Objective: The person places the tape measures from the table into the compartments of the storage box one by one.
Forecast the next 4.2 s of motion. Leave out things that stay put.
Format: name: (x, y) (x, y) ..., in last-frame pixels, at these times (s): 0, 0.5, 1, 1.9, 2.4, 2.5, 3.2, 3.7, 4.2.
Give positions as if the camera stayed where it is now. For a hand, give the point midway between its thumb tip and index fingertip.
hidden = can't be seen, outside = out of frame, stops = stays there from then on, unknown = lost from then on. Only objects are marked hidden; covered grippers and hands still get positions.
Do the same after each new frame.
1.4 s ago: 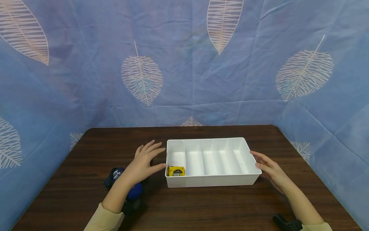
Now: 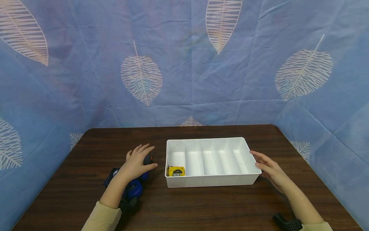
left hand: (160, 156) (153, 155) (152, 157) (151, 159) (151, 159) (151, 159) (152, 159) (152, 158) (153, 155)

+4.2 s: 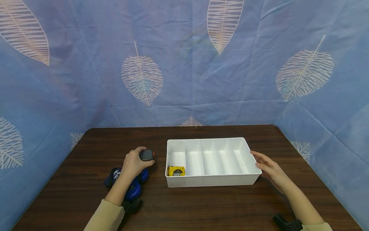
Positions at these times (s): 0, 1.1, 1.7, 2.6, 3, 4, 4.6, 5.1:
dark gray tape measure with orange button: (146, 155) (146, 150) (147, 148) (151, 149) (154, 150) (161, 153) (164, 153) (169, 155)
left hand: (154, 155) (155, 148) (156, 146) (160, 147) (164, 149) (170, 153) (173, 152) (179, 154)

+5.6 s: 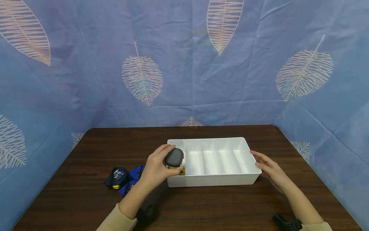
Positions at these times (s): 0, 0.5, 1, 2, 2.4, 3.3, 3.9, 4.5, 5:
dark gray tape measure with orange button: (174, 158) (179, 158) (184, 157) (193, 161) (192, 162) (194, 163) (194, 163) (194, 165) (194, 171)
left hand: (184, 158) (189, 159) (194, 156) (201, 161) (201, 162) (202, 163) (203, 164) (204, 165) (201, 169)

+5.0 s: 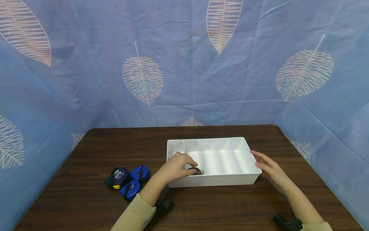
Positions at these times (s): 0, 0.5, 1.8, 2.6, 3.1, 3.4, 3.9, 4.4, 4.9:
left hand: (201, 169) (202, 168) (201, 166) (194, 166) (186, 166) (179, 167) (171, 167) (164, 168) (154, 170)

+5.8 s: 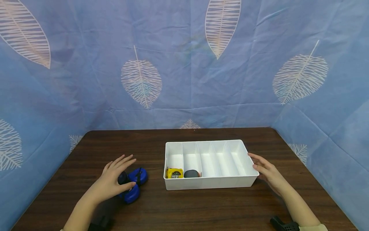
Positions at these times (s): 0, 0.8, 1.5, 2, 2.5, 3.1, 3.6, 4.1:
navy 5m tape measure with yellow button: (122, 178) (122, 178) (117, 180) stops
left hand: (141, 171) (130, 172) (126, 176) (126, 178) (125, 179) stops

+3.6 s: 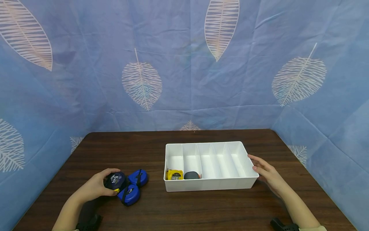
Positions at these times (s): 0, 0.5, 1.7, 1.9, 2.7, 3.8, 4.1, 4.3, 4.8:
navy 5m tape measure with yellow button: (115, 181) (115, 181) (114, 177) (114, 176) (117, 175) (135, 169) (143, 165) (148, 163) (154, 160)
left hand: (124, 181) (124, 181) (123, 176) (123, 176) (127, 175) (146, 167) (153, 164) (158, 162) (163, 159)

